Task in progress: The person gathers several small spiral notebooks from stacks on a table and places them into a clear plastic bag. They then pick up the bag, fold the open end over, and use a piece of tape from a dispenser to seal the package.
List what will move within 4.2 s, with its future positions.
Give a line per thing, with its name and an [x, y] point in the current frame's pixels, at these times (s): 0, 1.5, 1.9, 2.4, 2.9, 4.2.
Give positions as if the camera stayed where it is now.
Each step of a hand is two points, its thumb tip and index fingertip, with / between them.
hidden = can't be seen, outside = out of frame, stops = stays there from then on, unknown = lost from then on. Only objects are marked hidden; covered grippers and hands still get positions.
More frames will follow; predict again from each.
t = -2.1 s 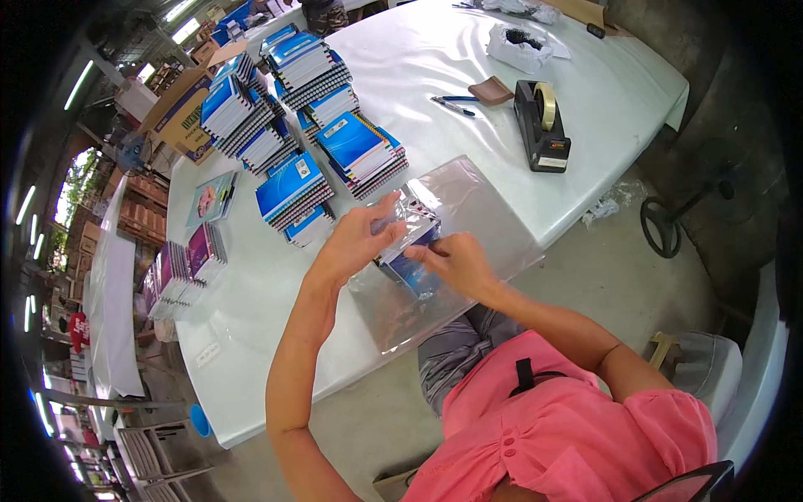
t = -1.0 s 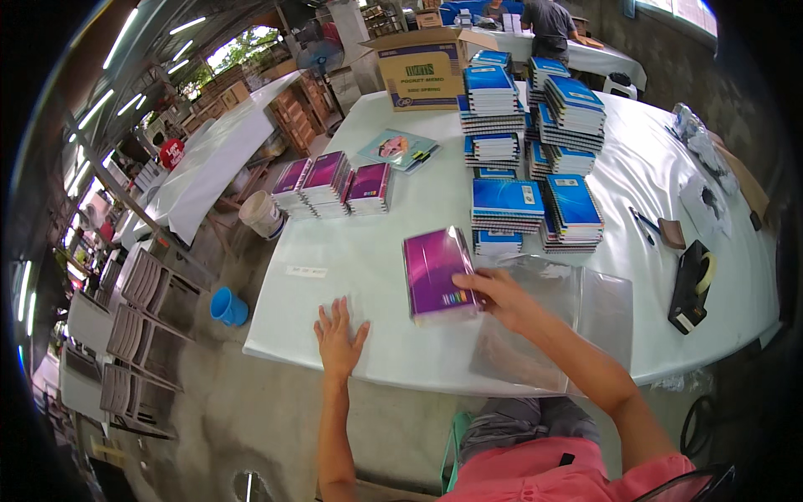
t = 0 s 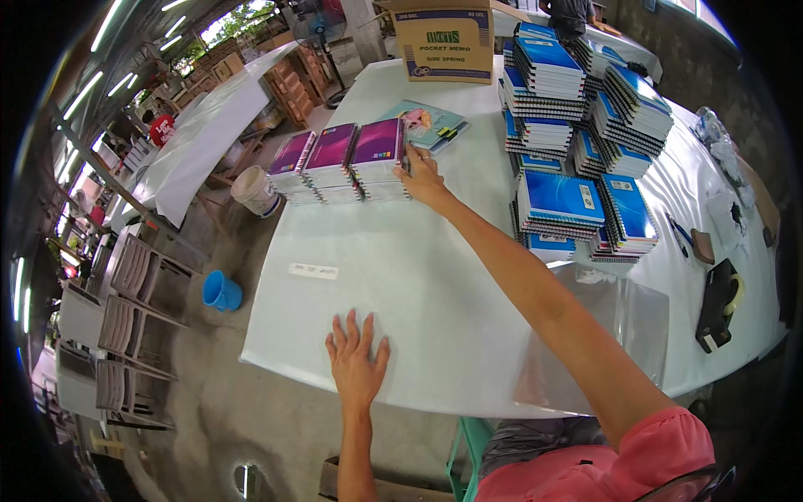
left hand: [383, 342]/[370, 316] [361, 331]/[350, 306] [356, 320]/[344, 299] [352, 318]/[337, 299] [360, 323]/[332, 307] [365, 330]/[345, 314]
right hand: [389, 173]/[404, 144] [649, 347]/[644, 328] [647, 341]/[644, 324] [649, 344]/[651, 327] [652, 340]/[653, 324] [656, 333]/[654, 321]

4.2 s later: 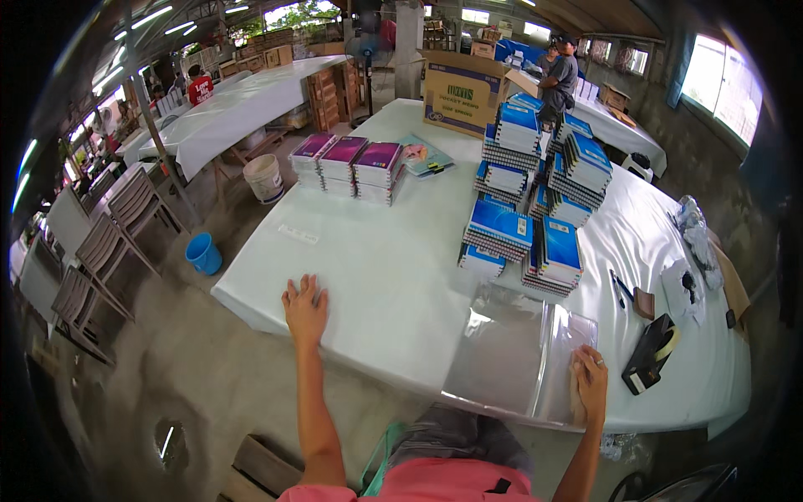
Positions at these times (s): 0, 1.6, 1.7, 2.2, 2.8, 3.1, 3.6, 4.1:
left hand: [322, 293]/[311, 277] [308, 222]/[298, 212] [307, 222]/[297, 211] [311, 220]/[300, 209] stops
right hand: [579, 365]/[578, 353] [434, 330]/[428, 313] [426, 326]/[419, 309] [353, 264]/[349, 248] [353, 254]/[348, 244] [346, 196]/[343, 195] [325, 158]/[327, 151] [327, 165]/[328, 154]

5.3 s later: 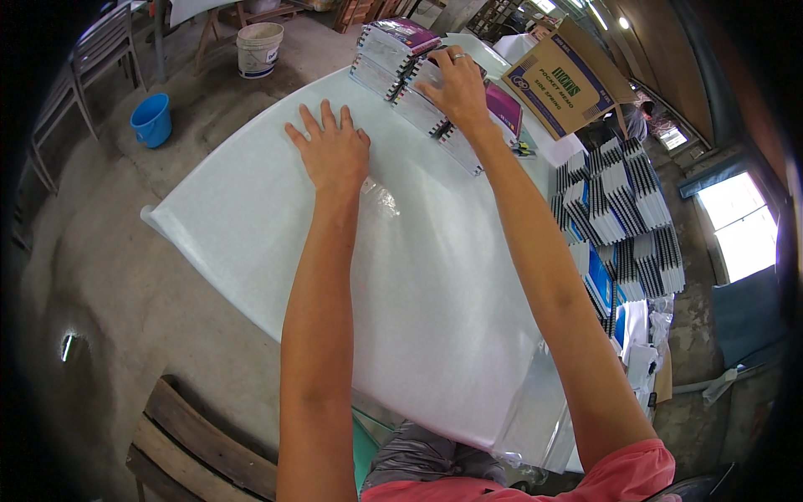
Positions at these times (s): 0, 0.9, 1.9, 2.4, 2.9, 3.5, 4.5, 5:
plastic-wrapped bundle of spiral notebooks with purple and blue covers: [434, 75] [437, 76] [430, 68] [426, 75] [423, 65] [502, 354] [548, 431] [547, 430]
left hand: [355, 132]/[340, 105] [345, 136]/[331, 110] [413, 108]/[465, 59] [394, 120]/[450, 73] [390, 123]/[446, 69] [517, 433]/[463, 309] [590, 440]/[599, 359] [576, 442]/[606, 362]
right hand: [416, 85]/[429, 55] [372, 222]/[378, 190] [387, 295]/[392, 259] [387, 296]/[392, 261] [379, 295]/[388, 261] [544, 397]/[539, 322] [535, 445]/[577, 410] [534, 446]/[576, 409]

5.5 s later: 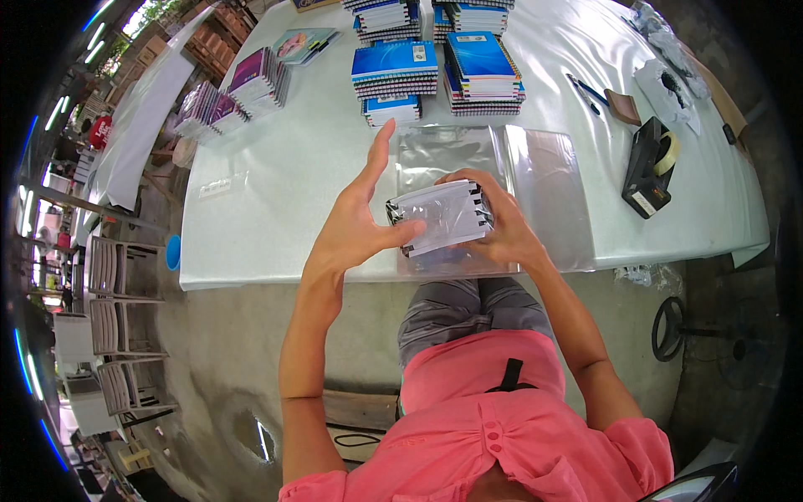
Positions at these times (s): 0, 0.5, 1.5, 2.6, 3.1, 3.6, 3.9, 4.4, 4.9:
plastic-wrapped bundle of spiral notebooks with purple and blue covers: [440, 220] [441, 212] [416, 193] [440, 214] [440, 211] [441, 211] [439, 209] [394, 207] [353, 213]
left hand: [426, 234]/[387, 122] [424, 245]/[381, 131] [391, 189]/[390, 168] [440, 191]/[431, 150] [439, 189]/[425, 142] [426, 183]/[421, 141] [423, 182]/[418, 141] [364, 184]/[348, 153] [280, 186]/[321, 145]
right hand: [448, 249]/[451, 176] [447, 245]/[452, 171] [469, 178]/[460, 165] [463, 207]/[456, 200] [461, 199]/[461, 195] [464, 198]/[463, 192] [472, 192]/[474, 189] [405, 146]/[406, 150] [422, 193]/[437, 131]

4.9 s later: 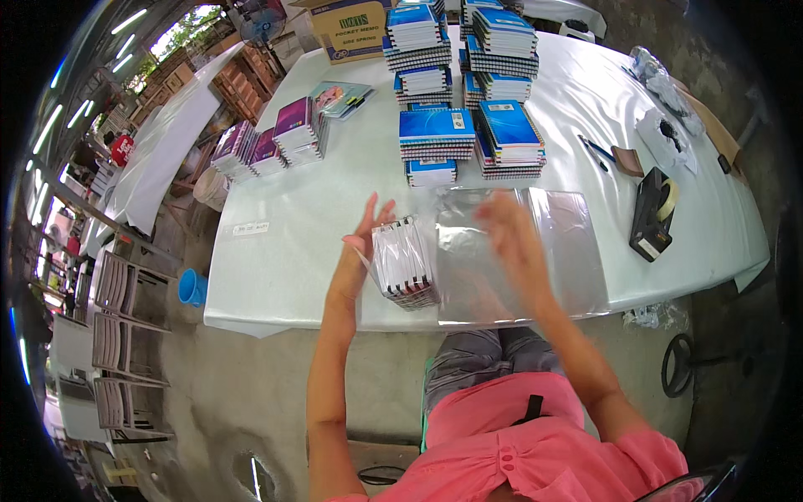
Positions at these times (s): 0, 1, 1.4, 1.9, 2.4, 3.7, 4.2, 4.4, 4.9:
left hand: [343, 229]/[374, 196] [401, 235]/[348, 175] [393, 265]/[338, 185] [373, 246]/[348, 161] [428, 296]/[361, 228] [426, 290]/[378, 232] [427, 291]/[379, 232] [425, 288]/[377, 232] [427, 293]/[383, 236]
right hand: [475, 246]/[488, 193] [433, 220]/[409, 216] [433, 217]/[407, 217] [430, 231]/[427, 230] [424, 241]/[425, 240] [418, 252]/[417, 248] [431, 251]/[435, 248] [437, 244]/[436, 242] [440, 243]/[435, 240]

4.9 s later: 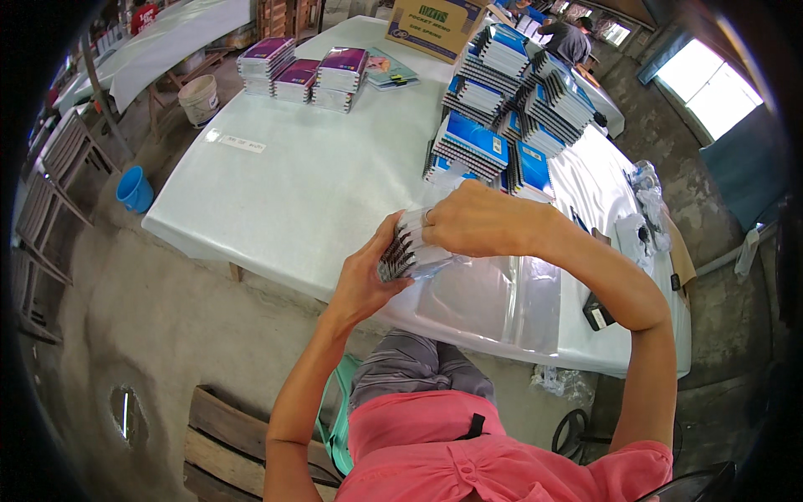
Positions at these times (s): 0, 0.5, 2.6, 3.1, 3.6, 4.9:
plastic-wrapped bundle of spiral notebooks with purple and blue covers: [418, 247] [430, 245] [440, 242] [442, 239] [435, 245] [447, 226]
left hand: [410, 282]/[393, 209] [426, 282]/[397, 199] [453, 259]/[403, 183] [448, 255]/[411, 183] [457, 249]/[405, 184] [455, 235]/[408, 180]
right hand: [453, 238]/[449, 234] [461, 248]/[462, 234] [467, 258]/[470, 239] [472, 252]/[472, 236] [456, 253]/[461, 246] [482, 238]/[474, 222]

